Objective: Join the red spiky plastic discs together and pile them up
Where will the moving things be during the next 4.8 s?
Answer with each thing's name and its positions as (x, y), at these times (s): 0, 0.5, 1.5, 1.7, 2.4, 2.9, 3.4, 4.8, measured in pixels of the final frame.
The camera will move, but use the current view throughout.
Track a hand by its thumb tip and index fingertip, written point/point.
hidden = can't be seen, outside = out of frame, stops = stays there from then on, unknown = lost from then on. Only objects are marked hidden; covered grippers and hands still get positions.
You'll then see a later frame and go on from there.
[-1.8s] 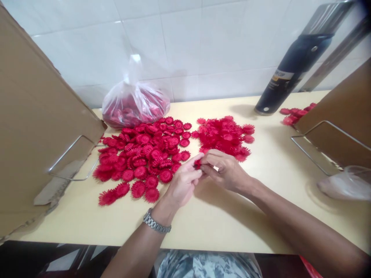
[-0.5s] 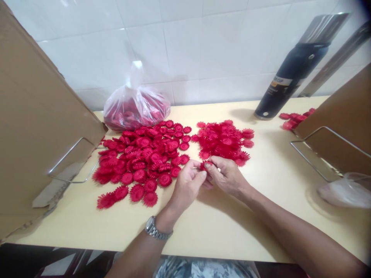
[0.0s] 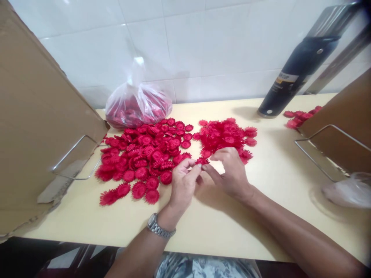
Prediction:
red spiky plastic disc stack: (202, 162) (204, 165) (206, 168) (206, 169) (202, 169) (202, 167) (202, 167) (209, 165)
right hand: (205, 165)/(208, 163) (208, 161)/(211, 167) (206, 168)/(208, 172) (207, 166)/(210, 174) (205, 166)/(210, 169) (205, 169)/(205, 173) (202, 173)/(205, 171) (205, 167)/(214, 172)

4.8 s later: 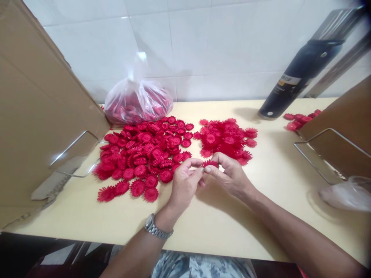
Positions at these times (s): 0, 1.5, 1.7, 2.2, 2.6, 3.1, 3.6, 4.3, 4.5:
red spiky plastic disc stack: (210, 164) (205, 173) (205, 172) (205, 172) (206, 172) (207, 173) (203, 169) (204, 169) (207, 171)
left hand: (205, 168)/(203, 166) (204, 172)/(205, 176) (204, 172)/(206, 176) (202, 172)/(204, 177) (203, 173)/(206, 175) (204, 174)/(206, 178) (196, 170)/(195, 175) (200, 172)/(201, 178) (203, 175)/(205, 182)
right hand: (206, 166)/(215, 171) (206, 172)/(208, 177) (207, 171)/(208, 175) (211, 172)/(212, 176) (208, 170)/(209, 172) (207, 170)/(212, 173) (216, 160)/(219, 163) (210, 168)/(209, 172) (207, 172)/(209, 174)

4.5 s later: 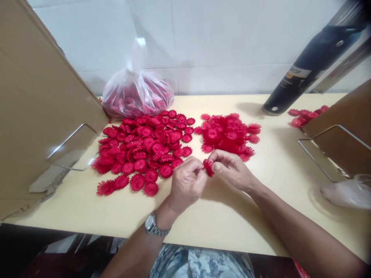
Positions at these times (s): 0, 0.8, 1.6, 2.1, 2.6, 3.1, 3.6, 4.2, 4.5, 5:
red spiky plastic disc stack: (208, 167) (205, 170) (204, 167) (199, 169) (204, 175) (207, 171) (199, 170) (213, 173) (215, 170) (215, 177)
left hand: (204, 170)/(206, 177) (208, 163)/(204, 169) (207, 167)/(204, 168) (205, 160)/(195, 171) (204, 161)/(202, 178) (205, 172)/(198, 184) (195, 171)/(192, 181) (207, 169)/(207, 183) (208, 170)/(210, 174) (213, 173)/(212, 176)
right hand: (208, 168)/(210, 170) (212, 161)/(218, 170) (237, 129)/(234, 125) (218, 162)/(212, 161) (206, 174)/(208, 177) (215, 171)/(217, 178) (246, 141)/(245, 145) (212, 172)/(214, 172) (213, 168)/(217, 177) (213, 173)/(221, 183)

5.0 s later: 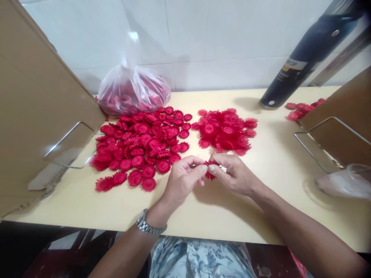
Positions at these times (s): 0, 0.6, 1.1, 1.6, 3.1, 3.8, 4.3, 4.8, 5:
red spiky plastic disc stack: (211, 170) (209, 170) (207, 162) (214, 162) (206, 165) (211, 167) (203, 164) (204, 171) (205, 173)
left hand: (208, 167)/(207, 169) (207, 167)/(204, 167) (203, 164)/(200, 164) (210, 164)/(212, 163) (204, 159)/(203, 166) (216, 167)/(212, 166) (206, 161)/(200, 169) (208, 161)/(200, 173) (208, 161)/(203, 174)
right hand: (208, 166)/(217, 176) (207, 167)/(210, 174) (208, 163)/(209, 166) (214, 154)/(220, 170) (209, 163)/(212, 168) (211, 158)/(219, 169) (215, 154)/(218, 166) (205, 168)/(207, 168) (205, 170)/(208, 170)

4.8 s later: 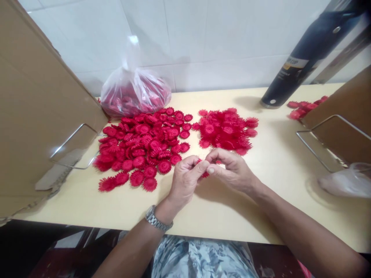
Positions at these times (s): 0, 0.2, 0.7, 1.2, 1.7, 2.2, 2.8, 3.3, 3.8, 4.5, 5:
red spiky plastic disc stack: (203, 171) (204, 173) (209, 165) (221, 145) (219, 149) (217, 151) (217, 160) (210, 158) (194, 147) (210, 155) (208, 154)
left hand: (208, 161)/(200, 173) (208, 161)/(203, 174) (208, 166)/(204, 174) (206, 151)/(207, 154) (216, 152)/(212, 158) (212, 152)/(210, 152) (220, 164)/(215, 161) (211, 160)/(208, 161) (197, 149)/(191, 151) (210, 157)/(210, 153) (208, 159)/(204, 157)
right hand: (205, 168)/(207, 167) (205, 170)/(208, 169) (209, 163)/(213, 167) (222, 146)/(226, 151) (228, 149)/(221, 154) (216, 151)/(219, 158) (217, 157)/(222, 167) (211, 159)/(213, 162) (229, 143)/(232, 151) (207, 160)/(211, 162) (213, 159)/(215, 160)

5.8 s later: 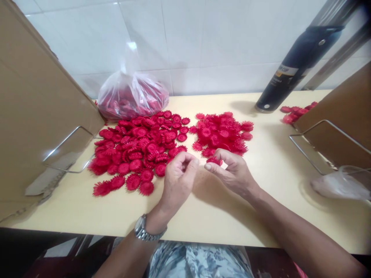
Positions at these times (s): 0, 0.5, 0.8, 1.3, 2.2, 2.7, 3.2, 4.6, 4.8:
red spiky plastic disc stack: (214, 161) (203, 172) (197, 155) hidden hidden hidden hidden hidden hidden
red spiky plastic disc: (172, 162) (172, 162) (172, 162) (172, 162) (172, 164) (187, 167) (198, 168) (207, 175) (212, 172)
left hand: (200, 160)/(201, 165) (204, 168)/(205, 176) (189, 154)/(187, 163) (204, 153)/(205, 160) (153, 157)/(153, 160) (174, 166)/(179, 155) (196, 170)/(199, 169) (207, 173)/(208, 178) (213, 169)/(210, 171)
right hand: (205, 164)/(218, 171) (203, 172)/(208, 177) (227, 147)/(228, 154) (229, 141)/(231, 144) (175, 165)/(178, 167) (192, 163)/(194, 170) (201, 169)/(201, 175) (207, 173)/(211, 179) (214, 169)/(214, 179)

